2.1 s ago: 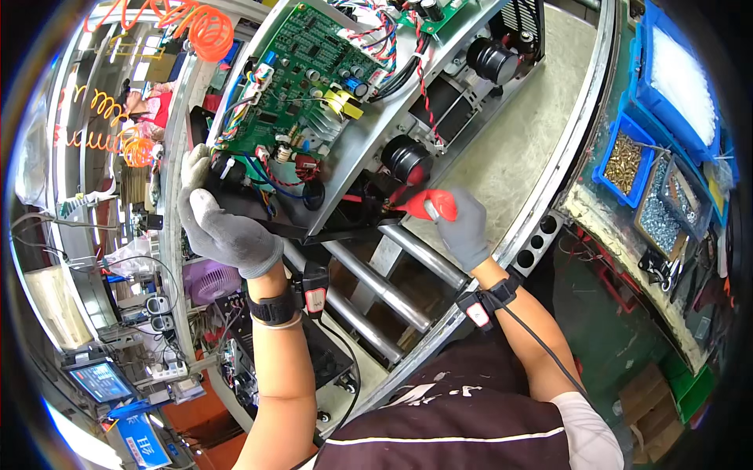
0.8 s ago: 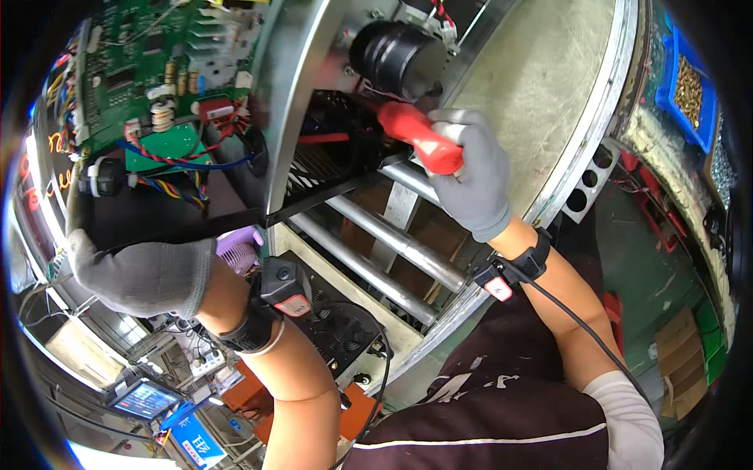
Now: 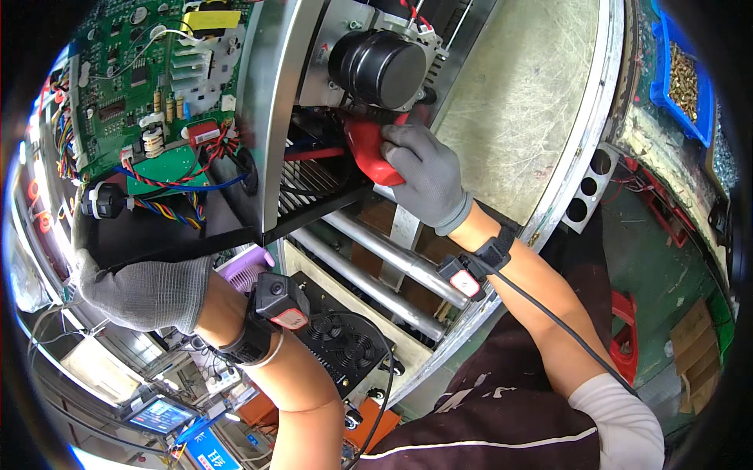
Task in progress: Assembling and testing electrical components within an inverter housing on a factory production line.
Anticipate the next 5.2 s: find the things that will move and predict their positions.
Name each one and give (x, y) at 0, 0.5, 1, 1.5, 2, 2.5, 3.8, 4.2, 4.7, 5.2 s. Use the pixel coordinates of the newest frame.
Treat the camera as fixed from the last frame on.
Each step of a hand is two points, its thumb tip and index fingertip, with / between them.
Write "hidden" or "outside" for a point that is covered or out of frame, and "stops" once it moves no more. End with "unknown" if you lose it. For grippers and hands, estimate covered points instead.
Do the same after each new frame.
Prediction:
red squeeze bottle with nozzle: (373, 149) (370, 141) (372, 141) (367, 148) (445, 184) hidden hidden hidden hidden hidden
open inverter housing with circuit boards and wiring: (247, 100) (249, 92) (253, 82) (255, 76) outside hidden (86, 72) (144, 21) (156, 17) (159, 12)
left hand: (101, 219)/(85, 204) (94, 227)/(86, 205) (84, 254)/(84, 201) (93, 247)/(88, 216) (107, 278)/(102, 230) (97, 248)/(84, 235) (129, 288)/(118, 283) (133, 294)/(123, 281) stops
right hand: (395, 165)/(389, 152) (388, 154)/(387, 144) (392, 159)/(389, 145) (389, 165)/(387, 151) (453, 187)/(479, 169) unknown

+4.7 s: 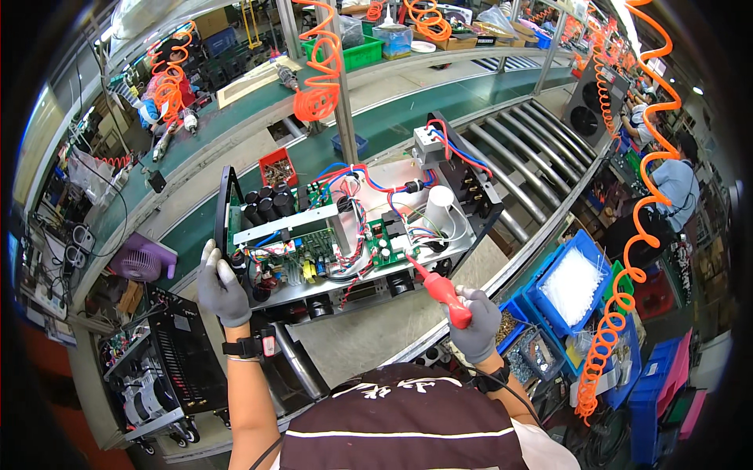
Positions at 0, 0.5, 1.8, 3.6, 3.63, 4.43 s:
red squeeze bottle with nozzle: (445, 295) (448, 294) (398, 293) (368, 192) (372, 192) (372, 278)
open inverter housing with circuit boards and wiring: (353, 235) (354, 235) (330, 242) (323, 234) (324, 234) (347, 232)
right hand: (451, 305)/(463, 304) (453, 304)/(465, 303) (412, 306)/(411, 296) (358, 200)/(366, 179) (363, 201)/(372, 182) (390, 301)/(382, 290)

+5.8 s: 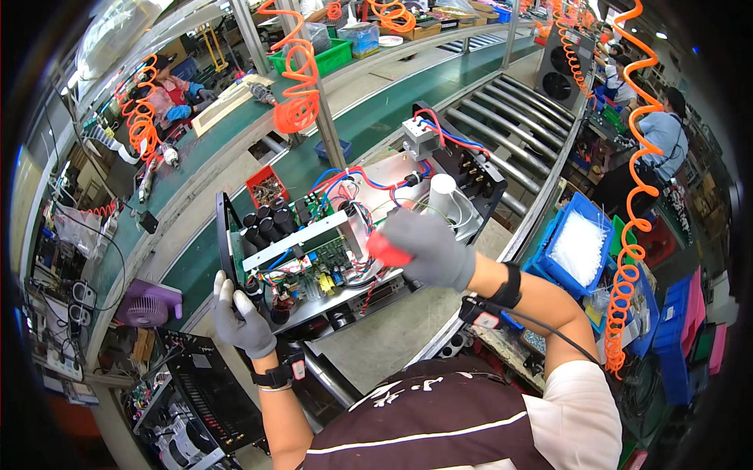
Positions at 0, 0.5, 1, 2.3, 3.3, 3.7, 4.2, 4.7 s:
red squeeze bottle with nozzle: (387, 249) (381, 177) (353, 179) (500, 230) (477, 246) (474, 246) (475, 248) (468, 251)
open inverter housing with circuit boards and wiring: (355, 241) (357, 237) (352, 236) (361, 229) (358, 237) (358, 232) (361, 230) (365, 228)
right hand: (390, 256)/(388, 246) (377, 173)/(388, 161) (348, 175)/(351, 161) (507, 222)/(513, 220) (486, 243)/(484, 247) (489, 242)/(481, 242) (485, 245)/(481, 250) (480, 249)/(475, 254)

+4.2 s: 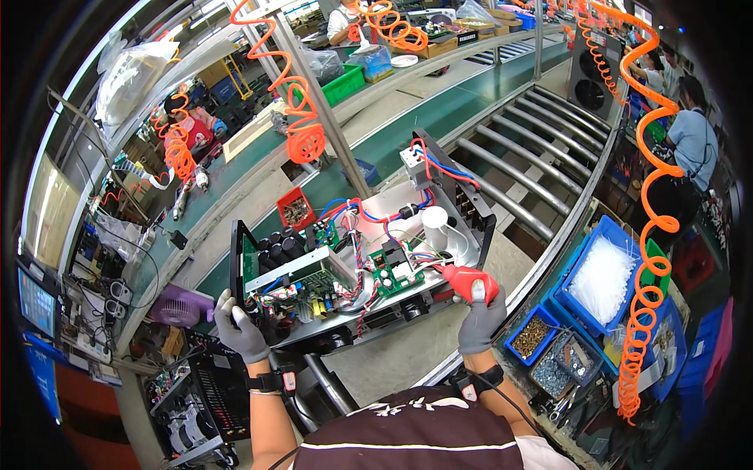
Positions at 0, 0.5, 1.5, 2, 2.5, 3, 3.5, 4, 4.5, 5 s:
red squeeze bottle with nozzle: (469, 283) (462, 286) (463, 278) (460, 280) (451, 254) (446, 238) (455, 244) (555, 359) (558, 363) (581, 328)
right hand: (479, 280)/(478, 285) (472, 285)/(471, 289) (476, 274)/(474, 275) (471, 280)/(471, 282) (452, 252)/(468, 254) (448, 235)/(463, 240) (461, 237)/(475, 240) (572, 361)/(564, 355) (568, 372)/(560, 367) (594, 335)/(586, 330)

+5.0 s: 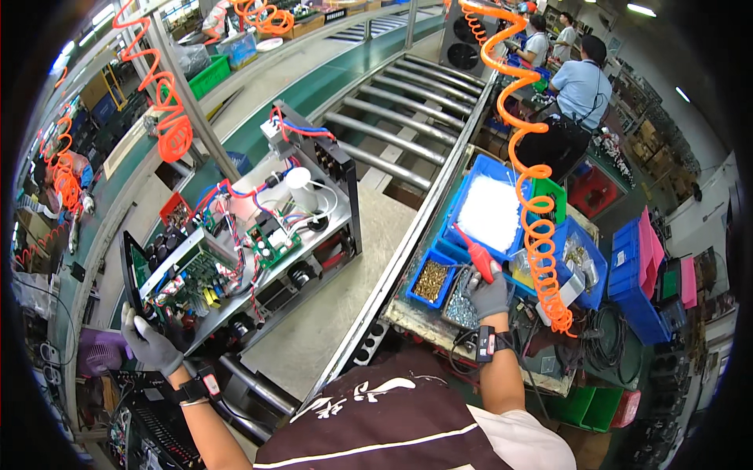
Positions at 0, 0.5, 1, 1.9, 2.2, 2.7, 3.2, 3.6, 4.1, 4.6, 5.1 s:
red squeeze bottle with nozzle: (480, 258) (481, 230) stops
open inverter housing with circuit boards and wiring: (245, 247) (247, 249) (251, 253) (270, 239) (262, 239) (250, 256) (240, 253) (230, 246) (246, 250) (245, 251) (238, 233)
left hand: (135, 320)/(130, 309) (135, 319)/(131, 310) (135, 322)/(131, 310) (125, 277)/(124, 273) (125, 268)/(123, 268) (126, 224)/(120, 230) (132, 242)/(121, 231) (264, 380)/(260, 348) (234, 334)/(236, 321) (261, 355)/(259, 340) (216, 349)/(211, 332)
right hand: (497, 262)/(487, 260) (498, 229)/(489, 232) (508, 237)/(499, 244) (303, 111)/(298, 104) (310, 120)/(307, 113) (335, 200)/(339, 186) (296, 253)/(298, 231) (221, 276)/(214, 268) (315, 298)/(328, 288) (304, 306)/(307, 312) (315, 301)/(331, 317)

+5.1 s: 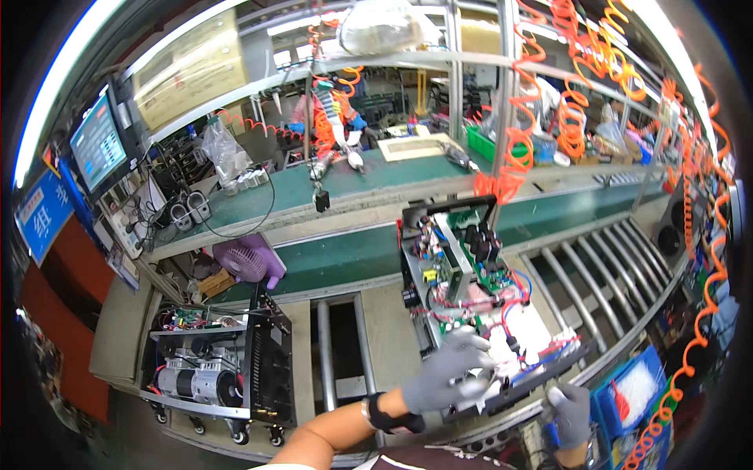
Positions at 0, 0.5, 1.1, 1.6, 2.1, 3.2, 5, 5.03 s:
white strip of labels: (333, 117) (332, 106) (347, 110) (353, 116) (356, 170) (340, 212) (338, 231) (338, 231)
left hand: (480, 378)/(491, 365) (334, 108)/(334, 98) (344, 110)/(347, 109) (347, 113)/(348, 118) (351, 163)/(352, 168) (335, 205)/(341, 199) (329, 233)/(332, 232) (328, 234)/(331, 232)
right hand: (556, 388)/(549, 404) (475, 177)/(471, 172) (330, 78)/(332, 86) (341, 67)/(340, 74) (342, 83)/(346, 97) (337, 181)/(337, 187) (343, 224)/(339, 226) (342, 224)/(339, 226)

